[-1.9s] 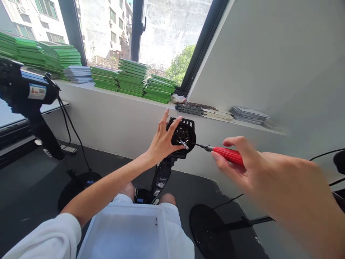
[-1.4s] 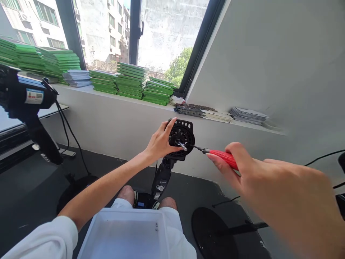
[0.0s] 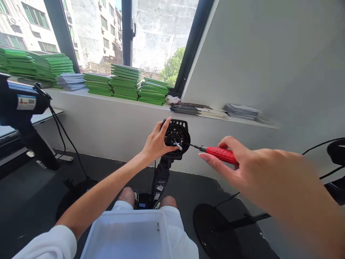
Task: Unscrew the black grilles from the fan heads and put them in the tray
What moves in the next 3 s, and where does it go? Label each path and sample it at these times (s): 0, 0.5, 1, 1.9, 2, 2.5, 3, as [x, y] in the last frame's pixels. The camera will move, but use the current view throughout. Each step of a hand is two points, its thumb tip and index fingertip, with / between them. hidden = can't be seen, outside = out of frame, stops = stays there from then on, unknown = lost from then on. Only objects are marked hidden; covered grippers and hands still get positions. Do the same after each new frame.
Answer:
right hand: [208, 154]/[224, 154] [211, 151]/[224, 151] [214, 146]/[225, 146] [211, 150]/[221, 149] [212, 150]/[225, 152] [212, 151]/[226, 150] [214, 157]/[225, 150]

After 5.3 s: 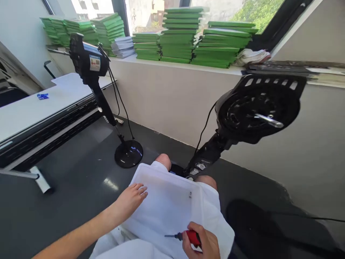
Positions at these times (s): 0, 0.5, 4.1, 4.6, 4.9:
red-handled screwdriver: hidden [171, 240] hidden outside [335, 114]
left hand: [140, 198]/[147, 195] [185, 200]/[188, 196] unknown

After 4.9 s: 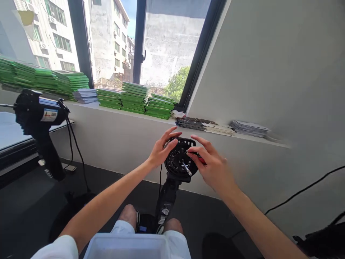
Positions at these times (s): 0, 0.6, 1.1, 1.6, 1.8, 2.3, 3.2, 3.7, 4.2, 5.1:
red-handled screwdriver: [201, 160] [201, 155] [201, 152] [202, 156] [202, 156] [199, 156] [202, 155] [200, 156] [197, 157] [195, 156]
left hand: [177, 141]/[177, 130] [181, 141]/[185, 138] [181, 155]/[183, 138] [182, 151]/[185, 148] [182, 150]/[184, 148] [181, 150]/[185, 147] [184, 150]/[185, 147] [183, 150]/[186, 151] stops
right hand: [192, 152]/[190, 153] [189, 149]/[187, 152] [184, 148]/[184, 138] [183, 147]/[187, 137] [183, 147]/[188, 138] [182, 146]/[189, 137] [189, 142]/[190, 137] unknown

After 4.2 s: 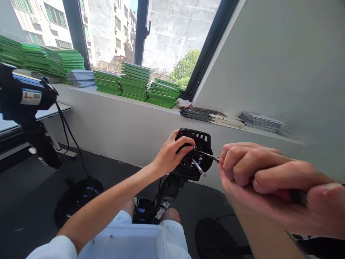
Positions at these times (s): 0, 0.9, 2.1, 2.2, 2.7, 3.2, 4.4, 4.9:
red-handled screwdriver: [221, 160] [217, 160] [239, 166] [241, 166] [236, 167] [237, 158] stops
left hand: [191, 145]/[194, 145] [191, 145]/[194, 145] [188, 143]/[192, 142] [188, 144]/[193, 142] [186, 145]/[193, 142] [186, 145]/[192, 142] [189, 135]/[192, 129] [188, 135]/[192, 129]
right hand: [319, 175]/[276, 196] [288, 181]/[259, 202] unknown

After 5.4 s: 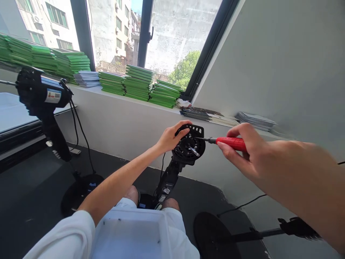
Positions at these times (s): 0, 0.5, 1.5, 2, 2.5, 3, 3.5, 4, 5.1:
right hand: [223, 142]/[231, 141] [219, 146]/[228, 137] [220, 147]/[230, 143] [223, 151]/[219, 137] [220, 151]/[224, 143] [221, 148]/[237, 144] [221, 148]/[233, 144] [220, 147]/[225, 137] [218, 141]/[228, 137]

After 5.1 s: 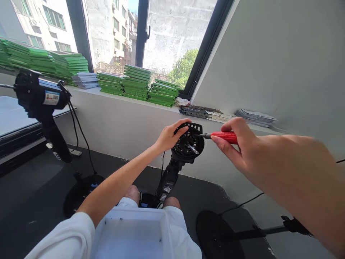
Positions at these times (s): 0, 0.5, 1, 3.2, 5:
red-handled screwdriver: [221, 137] [214, 193] [208, 238] [196, 246] hidden
left hand: [187, 127]/[192, 123] [182, 130]/[186, 120] [141, 253]/[148, 240] [179, 217]/[172, 222] [181, 146]/[174, 131]

